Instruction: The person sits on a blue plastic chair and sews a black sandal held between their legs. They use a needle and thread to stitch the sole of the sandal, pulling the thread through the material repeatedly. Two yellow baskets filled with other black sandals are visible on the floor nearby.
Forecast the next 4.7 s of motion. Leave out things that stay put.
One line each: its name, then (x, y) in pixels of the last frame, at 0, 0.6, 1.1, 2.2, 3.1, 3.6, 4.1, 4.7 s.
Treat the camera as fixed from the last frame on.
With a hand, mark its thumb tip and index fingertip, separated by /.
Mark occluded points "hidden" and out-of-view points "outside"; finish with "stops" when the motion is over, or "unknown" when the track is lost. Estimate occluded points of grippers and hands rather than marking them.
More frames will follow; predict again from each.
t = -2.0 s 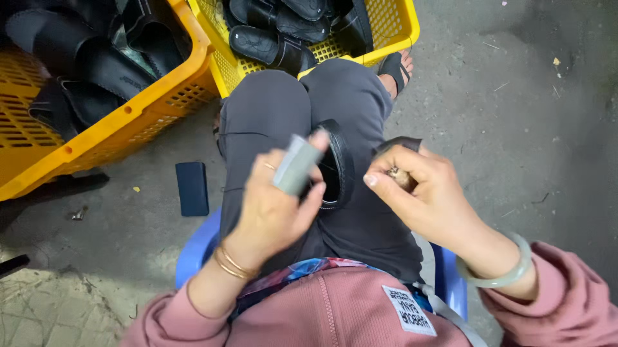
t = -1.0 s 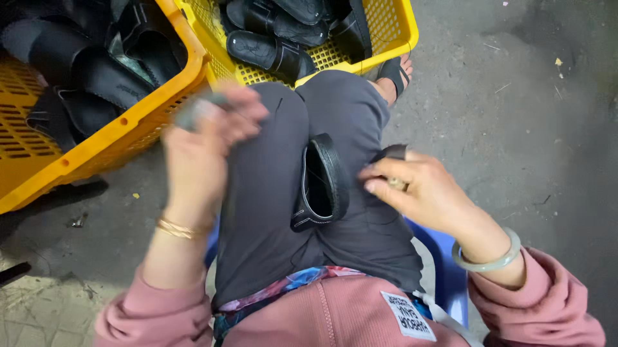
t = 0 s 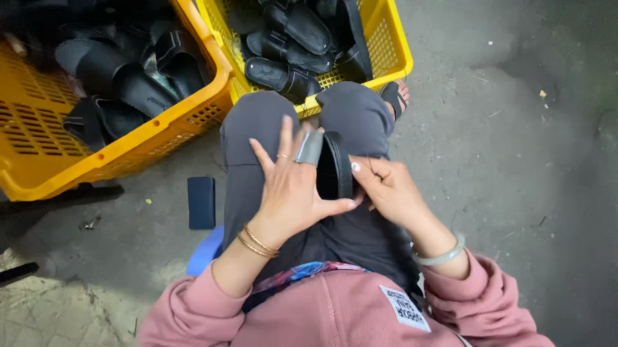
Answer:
wooden-handled stitching awl: (431, 192) (420, 214) (382, 201) hidden (373, 191) (418, 198) (445, 224) (394, 201)
black sewing thread: (241, 165) (322, 203) (268, 182) (246, 195) (254, 188) (379, 191) (323, 181) (263, 155)
left hand: (359, 202)/(320, 134) (341, 209)/(317, 153) (114, 221)/(107, 207) (355, 205)/(333, 133) (340, 198)/(337, 168) (350, 193)/(360, 170) (256, 142)/(265, 121) (357, 175)/(358, 143)
right hand: (355, 167)/(339, 161) (389, 219)/(381, 213) (397, 218)/(375, 187) (390, 191)/(347, 174) (372, 196)/(357, 170) (483, 222)/(431, 199) (448, 218)/(430, 227) (384, 172)/(379, 186)

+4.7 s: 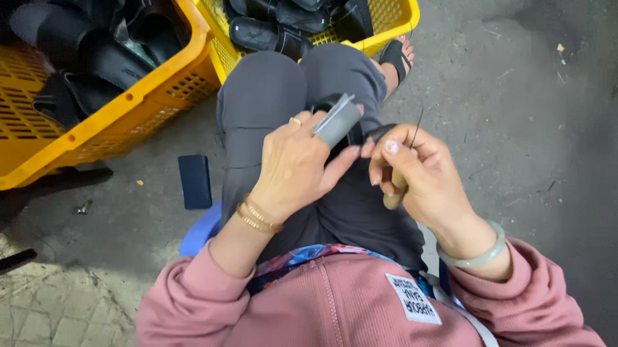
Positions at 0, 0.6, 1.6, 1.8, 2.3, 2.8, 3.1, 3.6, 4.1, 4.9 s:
black sandal with partly stitched sole: (340, 130) (327, 142) (327, 142) (327, 142) (327, 142) (320, 157) (320, 166) (331, 154) (331, 154) (338, 148)
wooden-handled stitching awl: (400, 175) (395, 162) (472, 122) (398, 167) (438, 176) (351, 121) (364, 154) (377, 180) stops
black sewing thread: (246, 127) (368, 141) (320, 138) (317, 147) (231, 101) (254, 177) (255, 190) (228, 196) stops
left hand: (357, 146)/(358, 108) (337, 134)/(348, 115) (264, 180)/(291, 174) (204, 76)/(229, 56) (198, 82)/(228, 72) (21, 197)/(35, 196) (138, 178)/(118, 159) (352, 186)/(324, 116) (353, 187)/(326, 117) (359, 187)/(337, 114)
right hand: (388, 141)/(382, 158) (387, 119)/(398, 144) (465, 122)/(464, 77) (368, 167)/(362, 162) (428, 143)/(420, 181) (317, 144)/(314, 108) (330, 167)/(330, 128) (402, 199)/(365, 172) (403, 196)/(367, 170) (410, 174)/(354, 157)

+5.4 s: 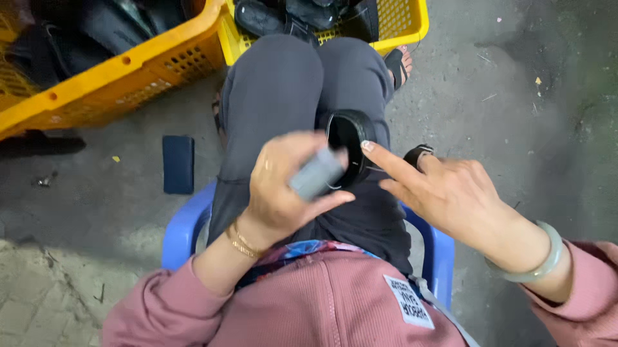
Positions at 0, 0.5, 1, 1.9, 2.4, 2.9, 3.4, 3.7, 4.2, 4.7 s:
black sandal with partly stitched sole: (350, 145) (345, 140) (351, 137) (336, 135) stops
wooden-handled stitching awl: (388, 173) (399, 174) (411, 175) (412, 172) (613, 108) (429, 179) (458, 148) (430, 108) (362, 106) (371, 98)
black sewing thread: (235, 178) (245, 175) (389, 167) (359, 162) (341, 150) hidden hidden hidden hidden hidden
left hand: (348, 184)/(337, 146) (350, 175)/(351, 143) (358, 162)/(376, 141) (339, 176)/(335, 172) (325, 179)/(313, 150) (266, 79)/(296, 78) (205, 66)/(218, 109) (187, 89)/(172, 88) (334, 100)/(302, 107) outside
right hand: (384, 185)/(369, 148) (382, 177)/(368, 147) (470, 204)/(418, 171) (383, 173)/(380, 187) (566, 105)/(585, 61) (405, 180)/(405, 194) (431, 132)/(423, 135) (416, 117)/(420, 97) (353, 118)/(362, 99) unknown

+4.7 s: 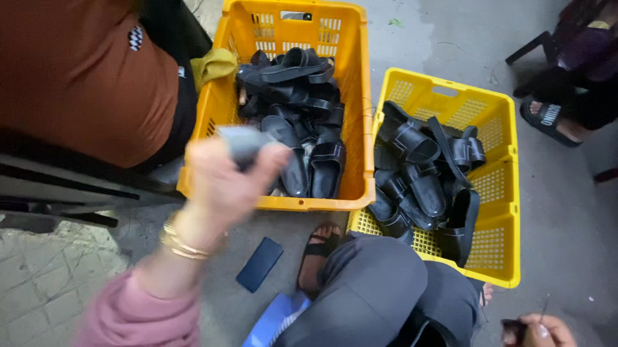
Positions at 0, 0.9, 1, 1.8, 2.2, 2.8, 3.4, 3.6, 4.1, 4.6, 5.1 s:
black sandal with partly stitched sole: (425, 334) (425, 334) (425, 334) (425, 334) (425, 334) (425, 334) outside (417, 341) outside (452, 335) (432, 340)
wooden-handled stitching awl: (463, 326) (479, 322) (480, 325) (448, 329) (446, 328) outside outside outside outside outside outside
left hand: (290, 153)/(284, 161) (326, 211)/(318, 199) (325, 210)/(315, 203) (318, 218)/(314, 199) (321, 224)/(317, 203) outside/(436, 344) (280, 308)/(293, 307) (267, 293)/(281, 293) (352, 318)/(358, 282) outside/(466, 312) (360, 345)/(370, 322)

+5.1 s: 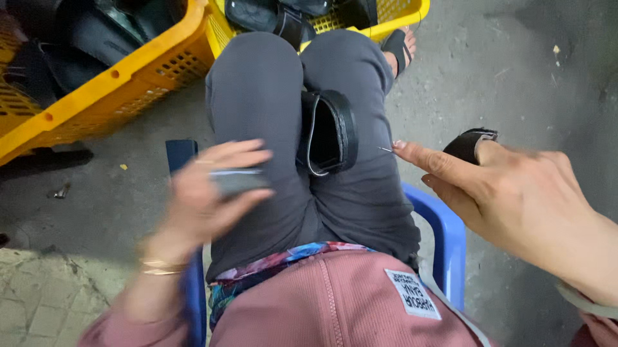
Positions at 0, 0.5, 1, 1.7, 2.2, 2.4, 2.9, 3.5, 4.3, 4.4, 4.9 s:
black sandal with partly stitched sole: (327, 133) (327, 133) (340, 136) (341, 134) (344, 130) (338, 141) (338, 144) (345, 129) (332, 138) stops
wooden-handled stitching awl: (402, 154) (379, 166) (381, 165) (383, 161) hidden hidden hidden hidden (409, 192) (409, 176) hidden
black sewing thread: hidden (261, 176) (228, 185) (228, 185) (228, 185) (228, 185) (300, 173) (386, 158) (265, 103) (256, 96) (248, 103)
left hand: (261, 190)/(255, 161) (116, 195)/(81, 210) (353, 174)/(338, 100) (356, 170)/(340, 97) (358, 166)/(346, 95) (358, 175)/(344, 103) (329, 185)/(330, 173) (349, 157)/(366, 137) (323, 172)/(308, 163) (337, 186)/(310, 193) (385, 236)/(357, 234)
right hand: (431, 182)/(406, 145) (408, 185)/(373, 153) (408, 188)/(375, 155) (410, 183)/(378, 151) (388, 170)/(360, 130) (381, 171)/(359, 133) (385, 170)/(367, 142) (478, 191)/(426, 161) (374, 192)/(380, 179) (374, 177)/(375, 184) (380, 184)/(346, 184)

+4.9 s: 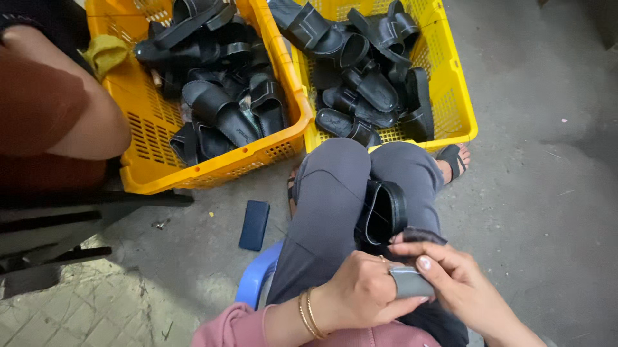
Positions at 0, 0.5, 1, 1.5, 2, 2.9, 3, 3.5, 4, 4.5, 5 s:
black sandal with partly stitched sole: (381, 217) (381, 217) (381, 217) (381, 217) (381, 217) (381, 217) (381, 217) (381, 217) (391, 220) stops
wooden-handled stitching awl: hidden hidden hidden (483, 222) (564, 216) (455, 312) (480, 276) (428, 253) (429, 253) hidden hidden
black sewing thread: (333, 178) (340, 179) (460, 219) (356, 177) (348, 204) (327, 237) (323, 234) (307, 222) (307, 222) (307, 222) hidden
left hand: (422, 294)/(399, 288) (421, 303)/(406, 279) (353, 247)/(352, 226) (314, 152)/(317, 155) (259, 165)/(258, 175) (362, 280)/(360, 285) (305, 261)/(301, 263) (360, 242)/(353, 196) (403, 251)/(395, 192) (407, 249)/(402, 192) (404, 250)/(399, 195)
right hand: (421, 253)/(394, 250) (425, 277)/(400, 251) outside (459, 220)/(450, 231) (525, 199)/(520, 192) (421, 306)/(417, 292) (457, 287)/(453, 259) (446, 270)/(420, 238) (447, 270)/(420, 237) (451, 266)/(415, 225) (423, 256)/(408, 219)

